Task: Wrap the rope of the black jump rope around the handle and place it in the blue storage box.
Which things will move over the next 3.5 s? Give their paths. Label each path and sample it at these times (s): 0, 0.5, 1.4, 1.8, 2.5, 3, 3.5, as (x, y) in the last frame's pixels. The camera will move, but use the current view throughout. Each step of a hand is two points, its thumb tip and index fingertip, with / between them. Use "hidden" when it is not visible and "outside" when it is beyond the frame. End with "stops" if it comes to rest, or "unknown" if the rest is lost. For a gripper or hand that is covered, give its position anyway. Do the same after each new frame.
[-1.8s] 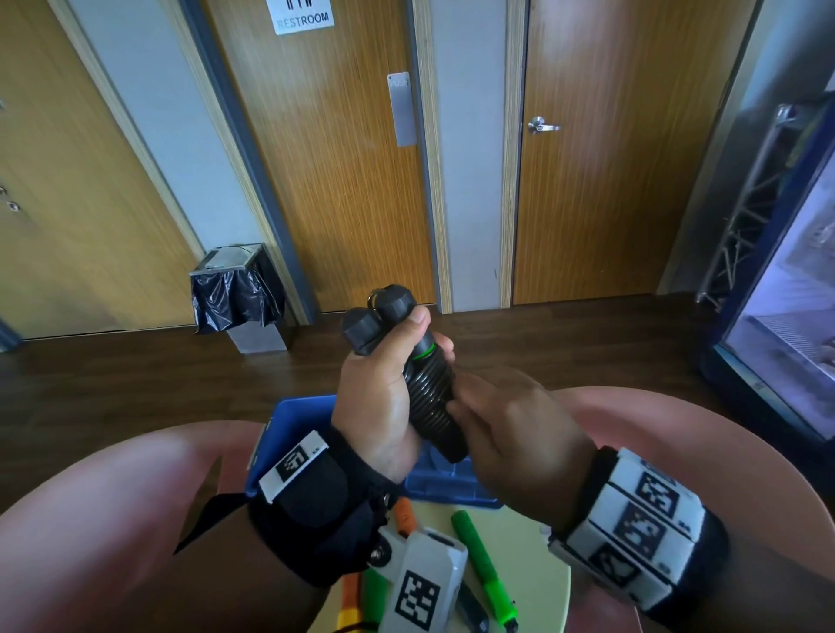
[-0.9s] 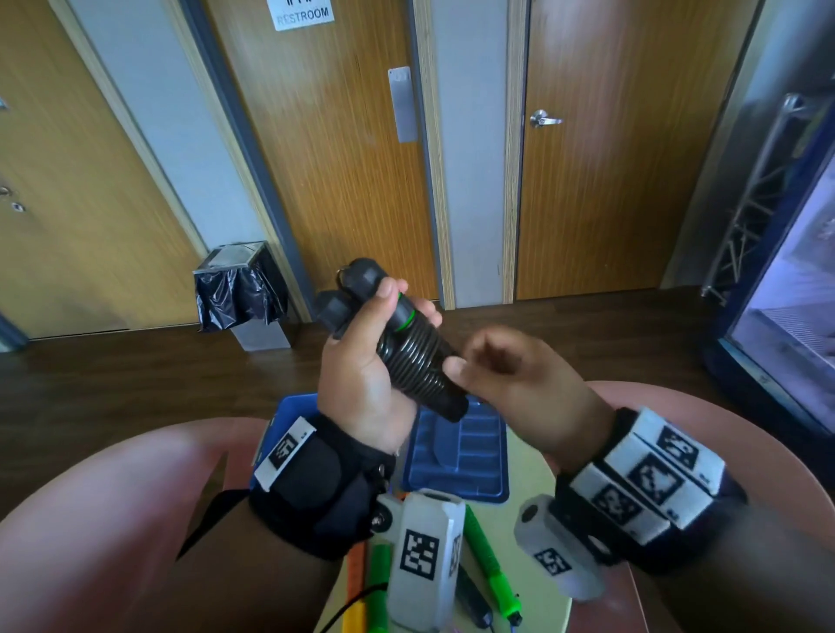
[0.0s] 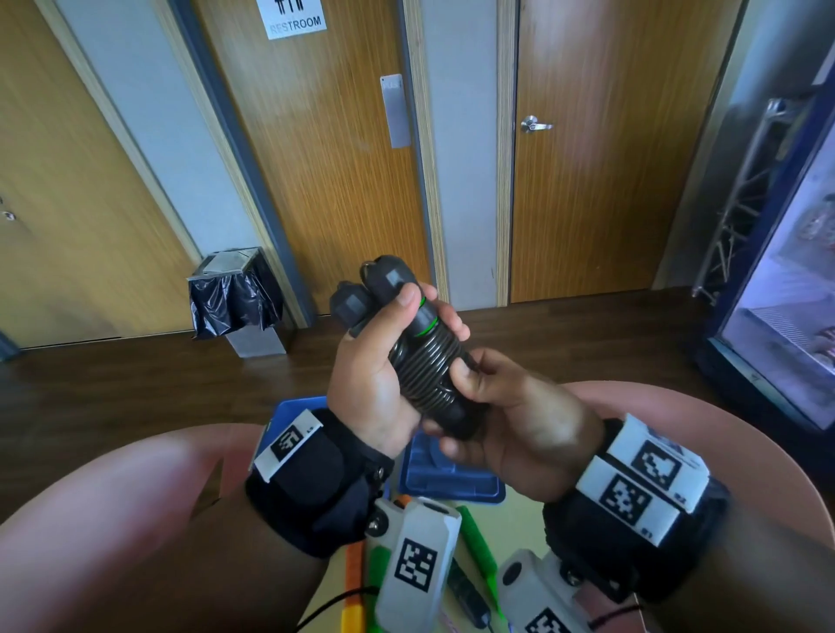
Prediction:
black jump rope bundle with green rings: (423, 359) (413, 363) (411, 365) (413, 363) (414, 380) (426, 404) (425, 435)
left hand: (414, 292)/(432, 304) (392, 295)/(410, 308) (404, 296)/(419, 310) (396, 291)/(415, 304) (399, 314)/(415, 325) (422, 345)/(418, 352) (399, 374)/(396, 410)
right hand: (444, 360)/(438, 361) (458, 380)/(459, 375) (428, 374)/(442, 388) (451, 368)/(428, 384) (440, 379)/(426, 410) (422, 447)/(420, 429) (440, 486)/(449, 455)

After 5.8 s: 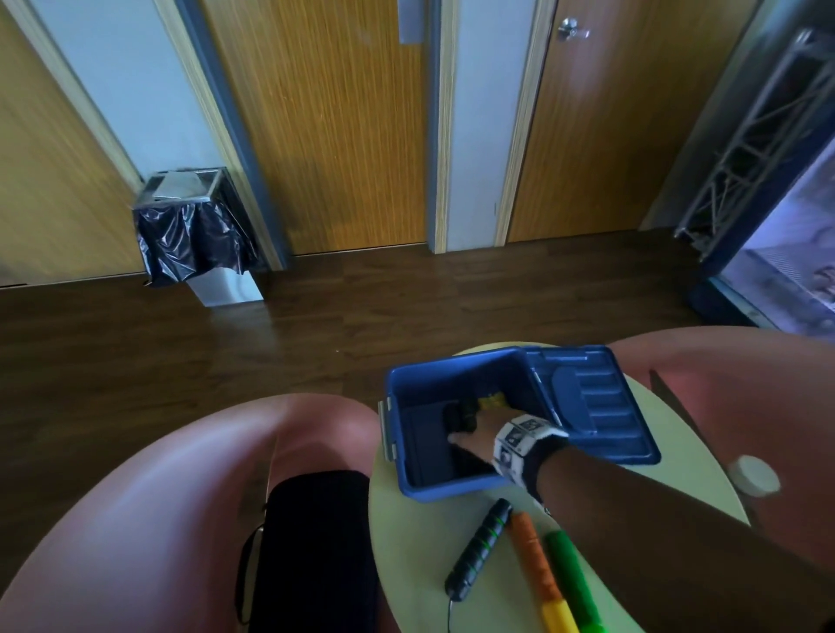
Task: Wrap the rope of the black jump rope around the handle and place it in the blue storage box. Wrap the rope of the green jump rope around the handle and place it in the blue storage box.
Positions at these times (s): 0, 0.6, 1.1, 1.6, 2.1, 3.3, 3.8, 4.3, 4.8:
green-handled jump rope with purple cord: (573, 581) hidden hidden outside outside outside outside outside outside

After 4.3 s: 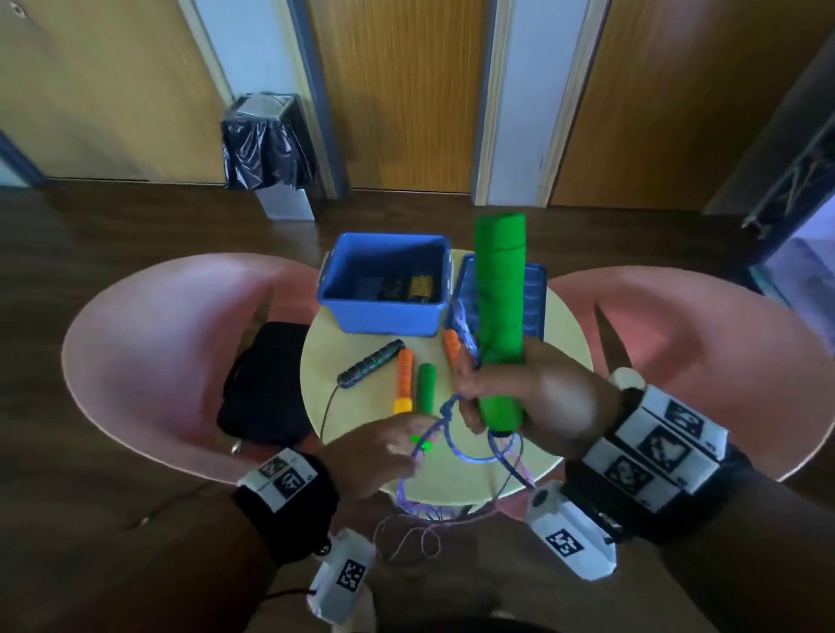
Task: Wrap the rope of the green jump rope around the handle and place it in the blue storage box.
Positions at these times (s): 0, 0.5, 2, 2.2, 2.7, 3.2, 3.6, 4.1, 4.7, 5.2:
green-handled jump rope with purple cord: (501, 322) (693, 203) (555, 555) (529, 542) (480, 525) (478, 525) (448, 524) (431, 504) (504, 332) (457, 443)
left hand: (425, 464)/(444, 438) (310, 528)/(308, 541) (371, 546)/(332, 560) (390, 564)/(368, 587) (431, 540)/(418, 540) (450, 508)/(448, 515) (445, 509)/(433, 516) (429, 483)/(405, 482) (464, 485)/(459, 498) (441, 440)/(433, 465)
right hand: (458, 391)/(466, 388) (606, 251)/(627, 255) (556, 576)/(575, 564) (534, 564)/(548, 563) (498, 568)/(485, 526) (505, 564)/(485, 522) (488, 548)/(489, 507) (495, 534)/(488, 516) (489, 333)/(485, 343) (453, 489)/(442, 475)

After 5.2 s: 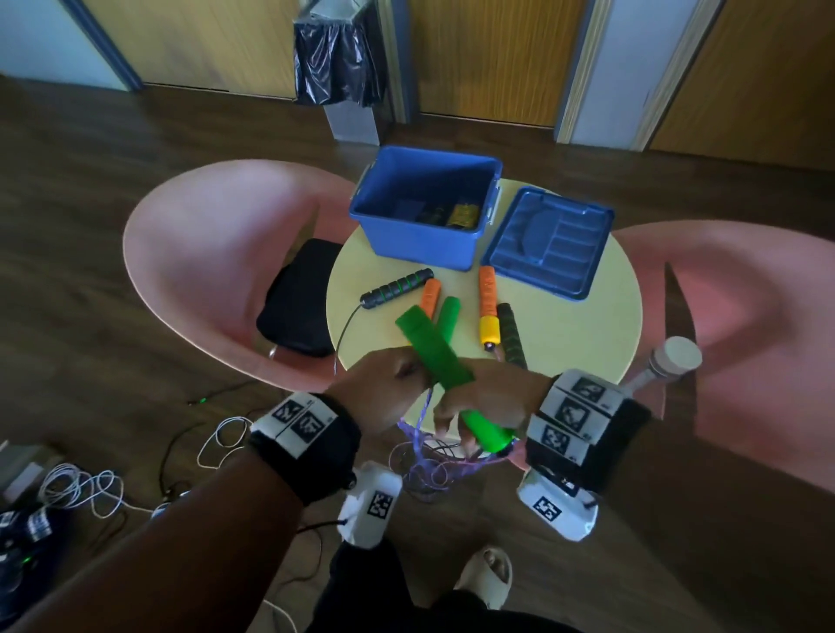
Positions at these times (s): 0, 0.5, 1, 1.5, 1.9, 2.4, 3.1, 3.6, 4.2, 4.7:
green-handled jump rope with purple cord: (450, 372) (494, 282) (578, 246) (460, 292) (591, 185) (432, 296) (531, 250) (459, 329) (444, 337) (438, 297)
left hand: (435, 366)/(422, 389) (400, 410)/(383, 427) (357, 416)/(343, 439) (375, 334)/(389, 316) (374, 407)/(356, 438) (358, 277)/(368, 286) (296, 465)/(290, 478) (292, 435)/(275, 453) (278, 437)/(278, 451) (409, 343)/(415, 323)
right hand: (435, 415)/(427, 399) (444, 320)/(445, 276) (528, 236)/(535, 240) (411, 318)/(420, 316) (504, 202)/(520, 208) (391, 329)/(392, 312) (473, 286)/(484, 286) (425, 339)/(436, 348) (427, 355)/(442, 370) (411, 310)/(409, 310)

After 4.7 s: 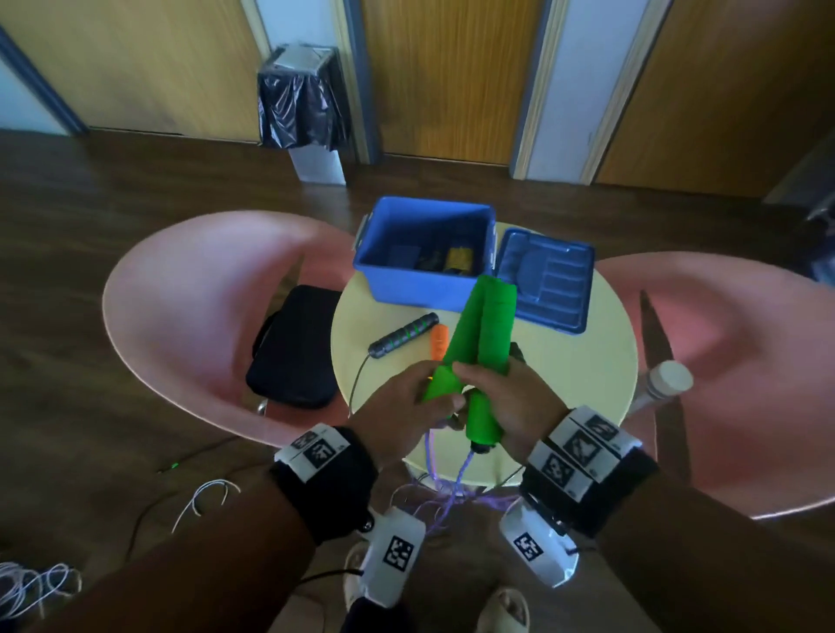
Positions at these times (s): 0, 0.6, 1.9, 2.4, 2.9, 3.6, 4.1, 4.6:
green-handled jump rope with purple cord: (480, 352) (565, 315) (641, 305) (718, 294) (671, 263) (551, 362) (602, 377) (589, 249)
left hand: (461, 402)/(458, 379) (570, 375)/(549, 303) (542, 263)/(561, 306) (607, 303)/(647, 335) (618, 332)/(584, 367) (613, 316)/(571, 309) (622, 305)/(611, 326) (608, 255)/(606, 241)
right hand: (453, 367)/(449, 366) (577, 280)/(549, 310) (610, 362)/(613, 347) (724, 315)/(638, 281) (633, 314)/(651, 308) (596, 337)/(586, 327) (637, 380)/(617, 339) (628, 281)/(640, 263)

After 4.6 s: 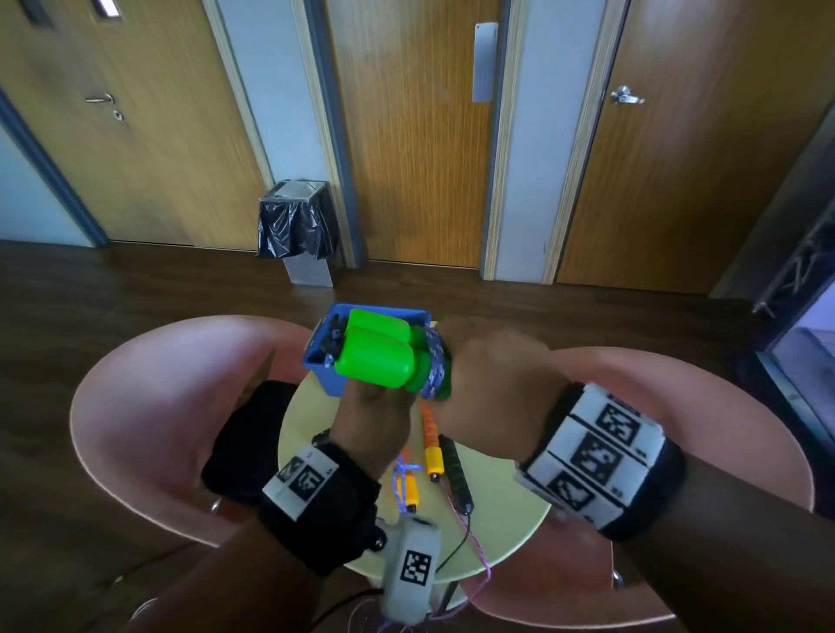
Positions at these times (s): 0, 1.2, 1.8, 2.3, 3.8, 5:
green-handled jump rope with purple cord: (411, 358) (424, 453) (419, 412) (491, 273) (572, 258) (459, 329)
left hand: (433, 361)/(428, 351) (436, 413)/(405, 420) (411, 393)/(418, 390) (405, 400)/(396, 439) (405, 421)/(406, 466) (461, 393)/(474, 412)
right hand: (432, 382)/(445, 368) (471, 445)/(445, 419) (434, 432)/(426, 382) (483, 323)/(515, 332) (541, 308)/(540, 304) (479, 375)/(494, 338)

